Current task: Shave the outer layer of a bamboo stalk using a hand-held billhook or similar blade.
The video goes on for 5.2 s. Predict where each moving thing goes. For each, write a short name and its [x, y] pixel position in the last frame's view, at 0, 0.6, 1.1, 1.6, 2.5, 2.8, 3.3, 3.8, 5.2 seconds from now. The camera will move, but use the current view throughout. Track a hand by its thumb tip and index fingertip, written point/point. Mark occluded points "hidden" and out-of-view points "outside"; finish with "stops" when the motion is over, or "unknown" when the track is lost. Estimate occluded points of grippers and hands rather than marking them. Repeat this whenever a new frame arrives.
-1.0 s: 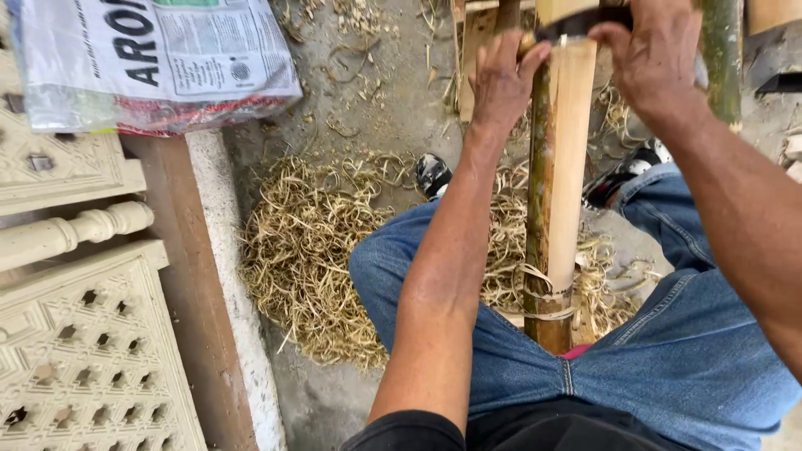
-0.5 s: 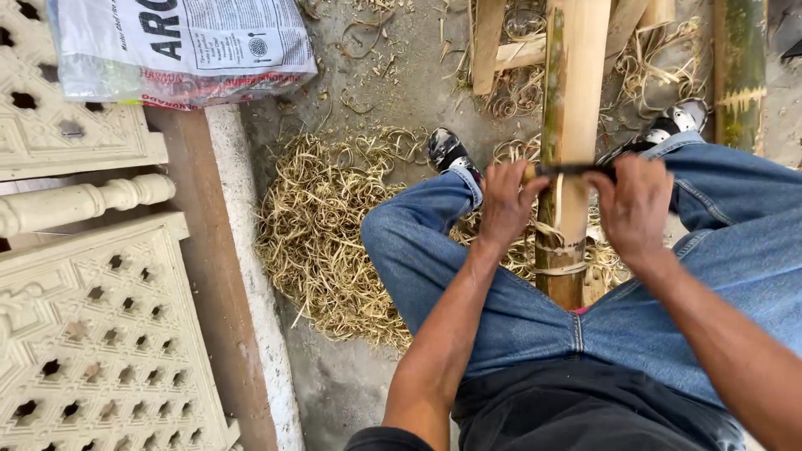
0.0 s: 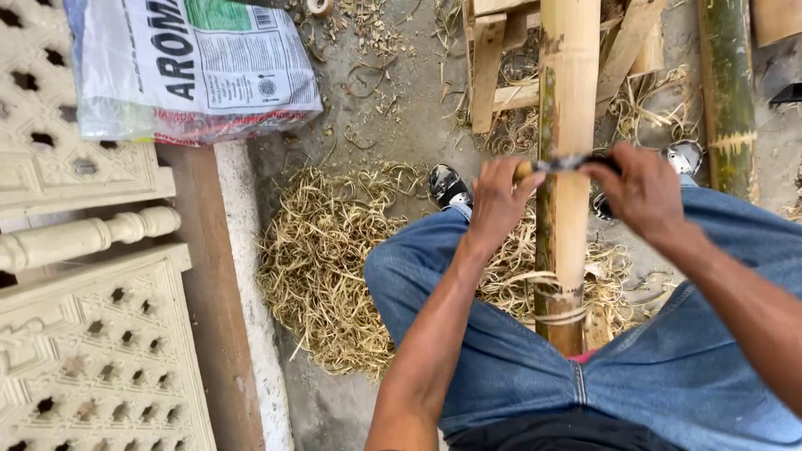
curved billhook with wooden handle: [564, 164] [579, 10] [591, 170] [585, 295] [578, 251] [582, 198] [586, 20] [578, 194] [502, 147]
left hand: [542, 178]/[525, 170] [555, 39]/[531, 34] [565, 187]/[543, 175] [566, 308]/[546, 297] [564, 274]/[545, 257] [565, 212]/[545, 202] [561, 42]/[536, 47] [555, 214]/[533, 202] [463, 193]/[462, 202]
right hand: [588, 163]/[607, 174] [600, 13]/[617, 1] [609, 171]/[626, 175] [604, 305]/[616, 296] [600, 254]/[623, 249] [606, 198]/[617, 201] [614, 23]/[628, 18] [596, 202]/[623, 209] [666, 165]/[693, 163]

